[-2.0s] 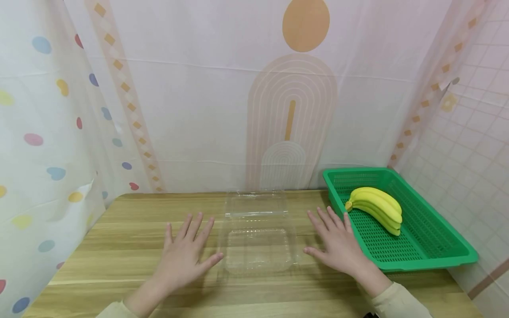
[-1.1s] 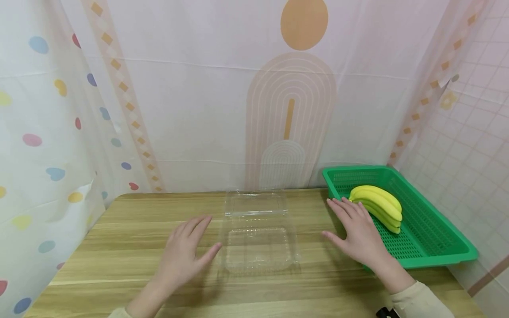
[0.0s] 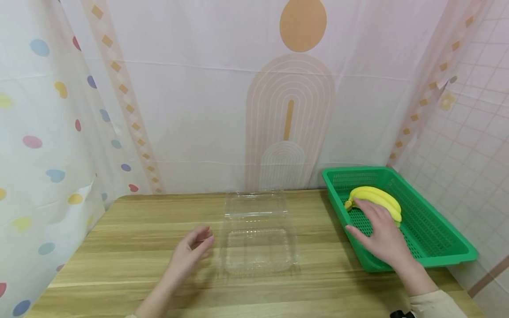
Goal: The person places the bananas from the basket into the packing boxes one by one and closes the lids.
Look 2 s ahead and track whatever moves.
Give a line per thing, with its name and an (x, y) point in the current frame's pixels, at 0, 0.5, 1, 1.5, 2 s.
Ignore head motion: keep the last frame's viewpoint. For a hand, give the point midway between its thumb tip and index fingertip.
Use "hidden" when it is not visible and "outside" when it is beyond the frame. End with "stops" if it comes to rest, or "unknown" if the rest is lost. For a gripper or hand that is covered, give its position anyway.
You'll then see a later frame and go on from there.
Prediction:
right hand: (337, 212) (349, 209) (360, 203) (362, 196) (366, 185)

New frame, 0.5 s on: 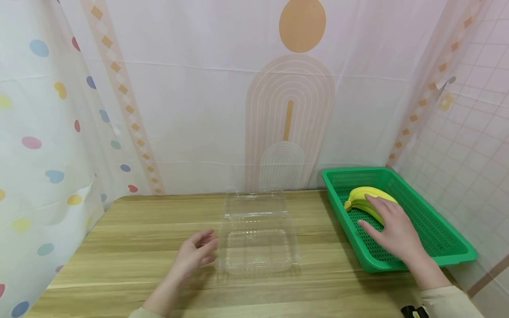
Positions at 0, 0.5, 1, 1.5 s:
right hand: (349, 209) (360, 203) (362, 197) (365, 185)

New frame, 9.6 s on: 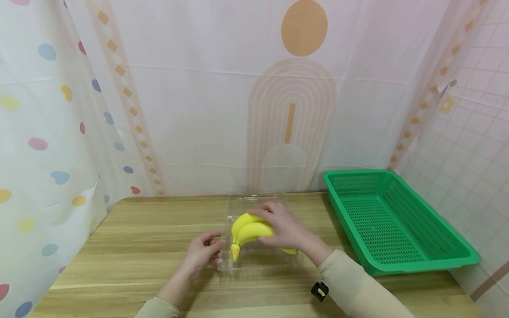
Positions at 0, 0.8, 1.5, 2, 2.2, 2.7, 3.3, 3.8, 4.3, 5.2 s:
yellow banana bunch: (257, 230) (255, 239) (255, 239) (255, 238) (255, 239) (260, 240) stops
left hand: (212, 237) (213, 237) (213, 237) (213, 237) (213, 237) (213, 236) (206, 224) (204, 211) (205, 204) (212, 202)
right hand: (242, 225) (238, 234) (238, 235) (241, 234) (244, 232) (253, 224) (269, 214) (279, 206) (282, 202) (277, 200)

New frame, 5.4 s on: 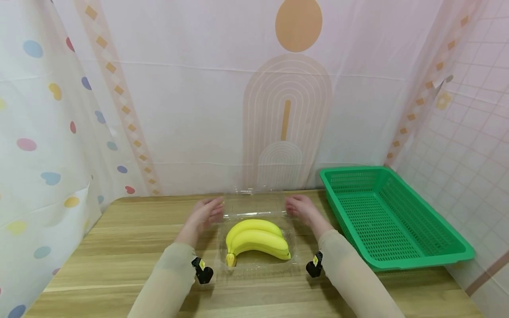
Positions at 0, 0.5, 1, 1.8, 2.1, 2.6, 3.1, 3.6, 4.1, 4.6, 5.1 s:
left hand: (209, 199) (209, 195) (208, 195) (207, 205) (207, 208) (203, 217) (207, 225) (206, 231) (206, 232) (206, 232) (204, 228)
right hand: (274, 198) (276, 192) (277, 192) (280, 201) (281, 205) (283, 214) (283, 221) stops

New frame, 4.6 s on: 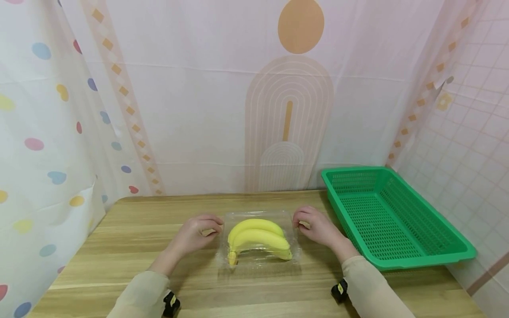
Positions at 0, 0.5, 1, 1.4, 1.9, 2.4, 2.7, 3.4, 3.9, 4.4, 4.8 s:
left hand: (209, 232) (207, 227) (203, 229) (202, 235) (202, 238) (207, 246) (209, 247) (211, 251) stops
right hand: (285, 224) (288, 222) (288, 223) (290, 226) (293, 233) (291, 238) (289, 239) (285, 246) (283, 249) stops

